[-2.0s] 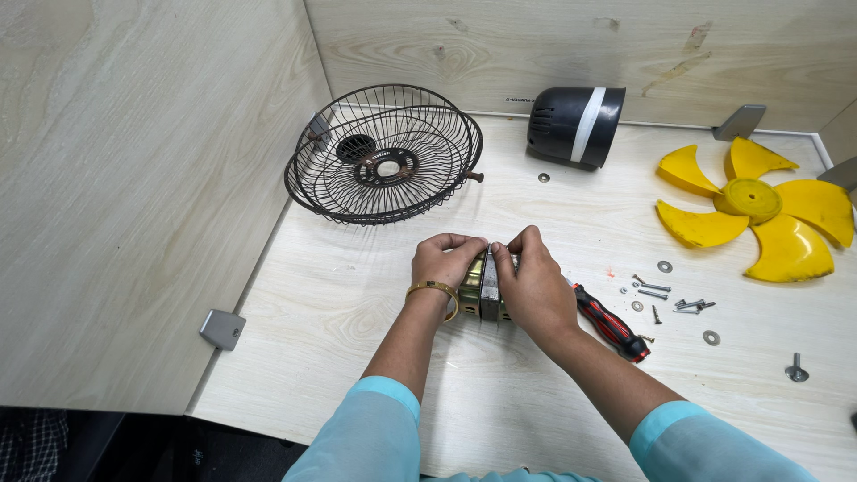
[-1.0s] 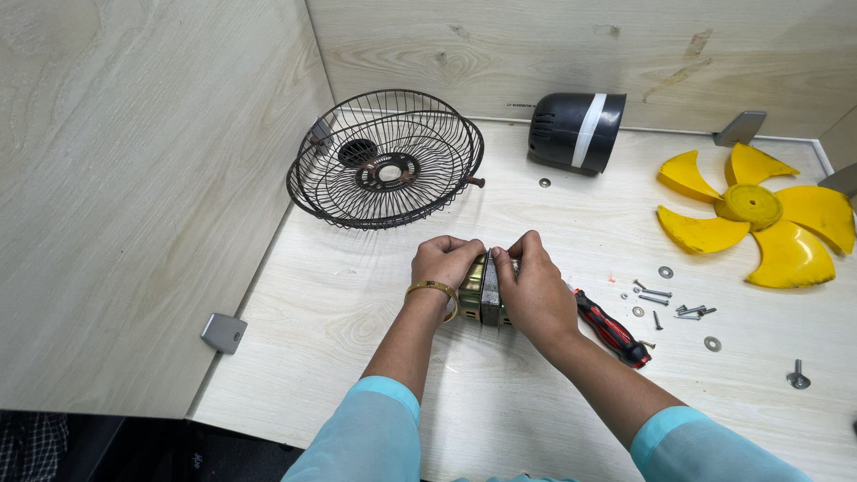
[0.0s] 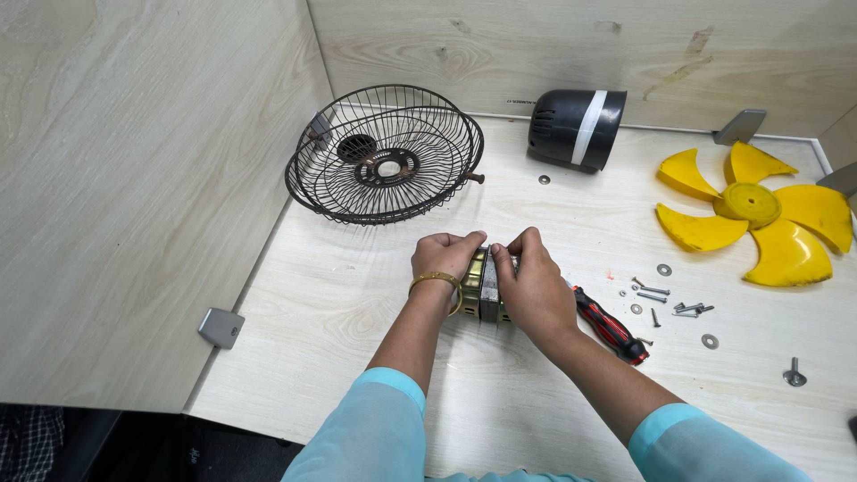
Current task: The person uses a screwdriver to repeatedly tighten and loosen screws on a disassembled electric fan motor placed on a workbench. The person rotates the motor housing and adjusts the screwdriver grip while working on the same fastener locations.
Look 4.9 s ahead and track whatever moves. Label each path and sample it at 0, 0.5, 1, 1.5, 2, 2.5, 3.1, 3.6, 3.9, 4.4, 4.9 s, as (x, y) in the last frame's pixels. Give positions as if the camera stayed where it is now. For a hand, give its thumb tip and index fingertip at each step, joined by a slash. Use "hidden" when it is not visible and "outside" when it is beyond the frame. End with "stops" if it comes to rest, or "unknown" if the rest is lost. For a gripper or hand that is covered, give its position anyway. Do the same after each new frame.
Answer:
metal fan motor with shaft: (487, 287) (488, 286) (487, 287) (486, 287) (487, 286) (486, 288) (497, 290) (505, 296) (485, 290) stops
long silver bolt: hidden hidden hidden hidden hidden hidden hidden (524, 264) (586, 262) (668, 307) (665, 311)
left hand: (480, 239)/(476, 252) (482, 239)/(477, 246) (479, 243)/(478, 246) (480, 245)/(477, 250) (481, 242)/(475, 252) (479, 244)/(473, 252) (491, 234)/(488, 238) (499, 238)/(496, 243) (574, 234)/(570, 242) (639, 301)/(644, 297) (652, 308)/(648, 307)
right hand: (495, 249)/(512, 262) (495, 248)/(512, 261) (496, 248)/(512, 261) (495, 248)/(513, 261) (497, 249)/(513, 260) (500, 243)/(512, 260) (523, 253)/(517, 264) (532, 266)/(533, 276) (595, 265)/(597, 272) (676, 318)/(686, 316) (670, 320)/(681, 319)

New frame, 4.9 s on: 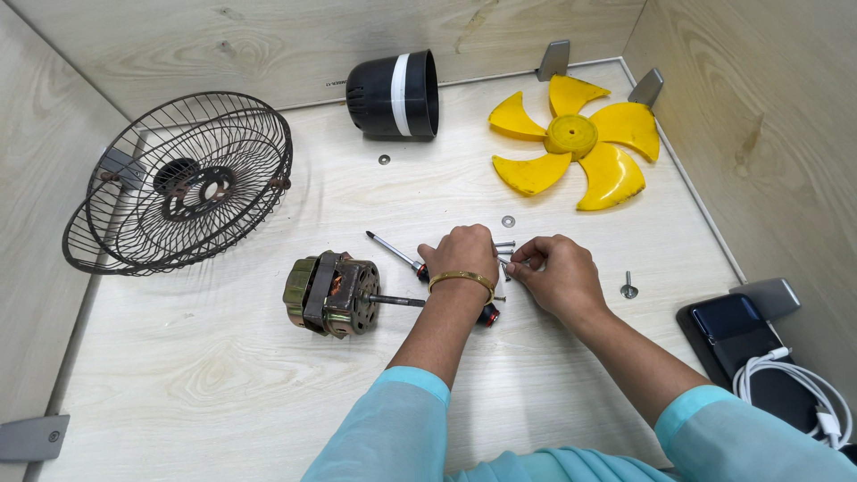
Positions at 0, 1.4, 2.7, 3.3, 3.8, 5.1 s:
metal fan motor with shaft: (332, 295) (329, 269) (328, 285) stops
left hand: (492, 265)/(490, 264) (346, 288)/(284, 218) (345, 299)/(317, 253) (345, 297)/(321, 253) (349, 296)/(321, 252) (349, 295)/(312, 254)
right hand: (510, 272)/(521, 267) (403, 293)/(414, 268) (371, 266)/(395, 292) (386, 282)/(399, 284) (383, 281)/(395, 282) (377, 282)/(394, 277)

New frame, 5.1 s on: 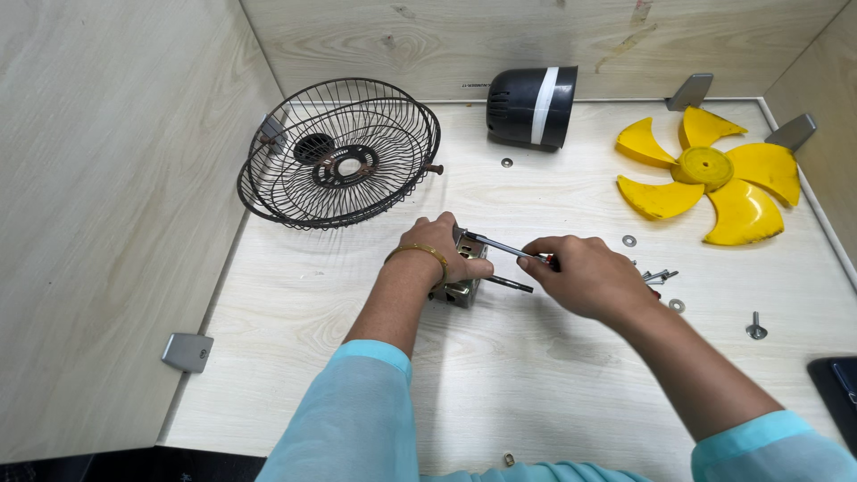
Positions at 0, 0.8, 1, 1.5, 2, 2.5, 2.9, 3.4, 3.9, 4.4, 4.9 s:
red and black screwdriver: (550, 262) (560, 265) (562, 265) (566, 272) (567, 282) (573, 280) (568, 284) (568, 271) (564, 269) (567, 269) (568, 277)
left hand: (491, 277)/(451, 235) (492, 277)/(453, 234) (491, 278)/(452, 236) (489, 276)/(451, 220) stops
right hand: (522, 269)/(531, 268) (524, 285)/(520, 254) (524, 277)/(526, 257) (532, 283)/(529, 257) (529, 266)/(533, 265) (529, 274)/(536, 262) (537, 262)/(529, 263) (533, 274)/(538, 259) (534, 290)/(534, 261) (537, 275)/(542, 264) (543, 258)/(538, 267)

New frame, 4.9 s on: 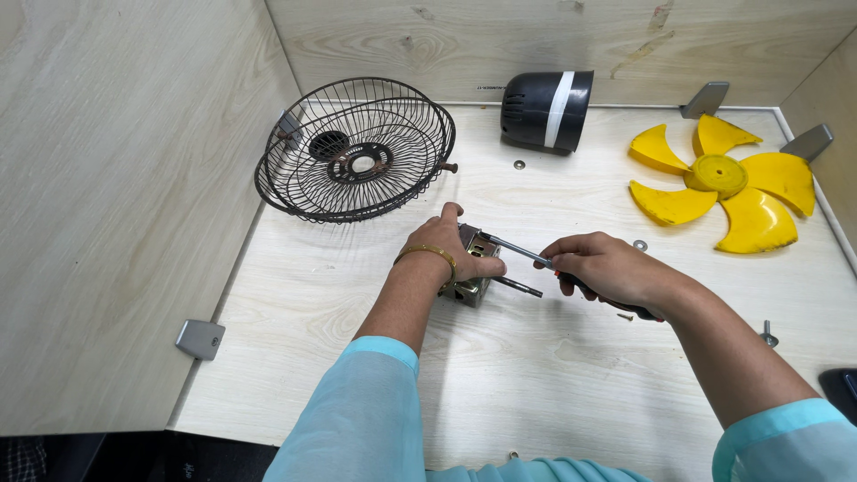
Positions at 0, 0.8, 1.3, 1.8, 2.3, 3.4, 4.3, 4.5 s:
metal fan motor with shaft: (473, 266) (473, 266) (472, 266) (472, 267) (472, 266) (471, 266) (478, 271) (490, 278)
left hand: (500, 277)/(457, 216) (502, 276)/(458, 214) (503, 276)/(457, 215) (502, 277)/(456, 216) (502, 276)/(458, 216) (501, 276)/(457, 219) (505, 287)/(464, 228) (530, 295)/(480, 234)
right hand: (552, 260)/(546, 270) (550, 264)/(551, 265) (549, 256)/(545, 266) (539, 280)/(545, 261) (547, 268)/(547, 264) (539, 266)/(535, 264) (574, 289)/(569, 262) (569, 285)/(571, 254)

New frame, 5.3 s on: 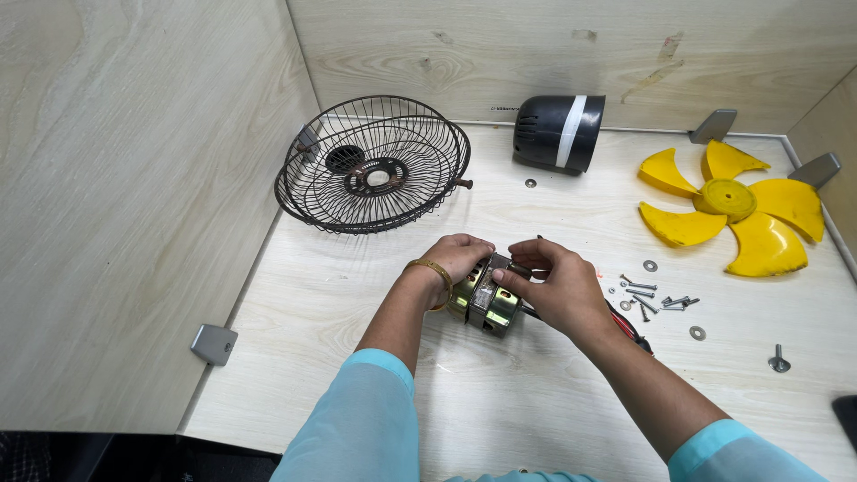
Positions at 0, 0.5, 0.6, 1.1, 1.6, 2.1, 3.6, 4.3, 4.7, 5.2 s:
red and black screwdriver: (620, 323) (620, 323) (620, 323) (620, 323) (620, 323) (620, 323) (620, 323) (620, 323) (583, 290) (585, 252)
left hand: (490, 249)/(490, 258) (491, 245)/(494, 253) (490, 245)/(496, 253) (491, 240)/(499, 258) (487, 249)/(495, 259) (485, 250)/(494, 258) (485, 254)/(493, 258) (491, 243)/(489, 260) (535, 269)/(491, 256) (527, 314)/(495, 237)
right hand: (493, 279)/(514, 257) (495, 278)/(513, 272) (495, 277)/(513, 270) (496, 279)/(513, 271) (496, 282)/(513, 273) (498, 282)/(513, 273) (497, 283)/(514, 277) (511, 274)/(520, 273) (563, 310)/(581, 275) (579, 258)/(584, 246)

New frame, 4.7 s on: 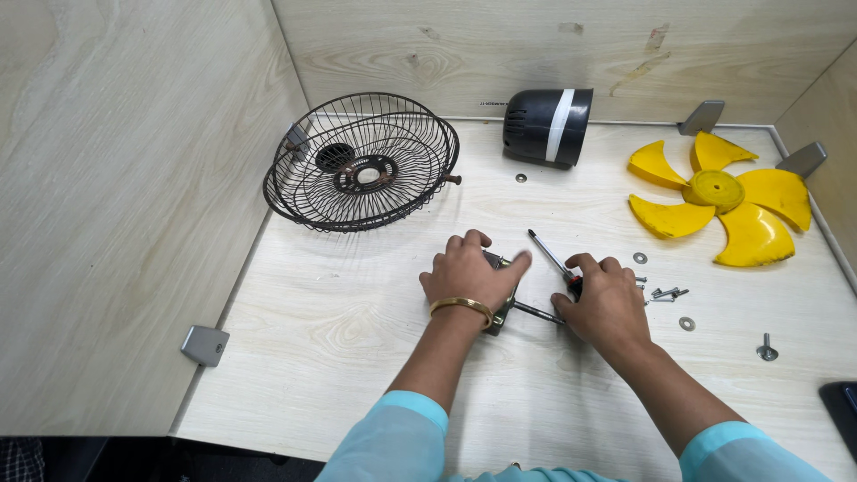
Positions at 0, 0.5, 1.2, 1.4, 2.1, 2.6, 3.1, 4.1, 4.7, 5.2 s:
metal fan motor with shaft: (494, 293) (492, 294) (488, 253) stops
red and black screwdriver: (574, 283) (577, 244) (579, 274) (584, 273) (586, 276) (586, 278) (588, 276) (588, 275) (588, 274) (610, 294)
left hand: (527, 262)/(482, 250) (520, 308)/(486, 231) (513, 254)/(467, 195) (517, 259)/(473, 204) (515, 267)/(479, 206) (517, 269)/(481, 199) (519, 270)/(484, 199) (518, 271)/(481, 203) stops
right hand: (555, 302)/(572, 267) (570, 251)/(575, 238) (545, 283)/(559, 271) (555, 283)/(565, 275) (566, 294)/(577, 274) (556, 293)/(573, 274) (560, 292)/(581, 276) (566, 295)/(585, 274) (566, 286)/(583, 273) (581, 295)/(589, 288)

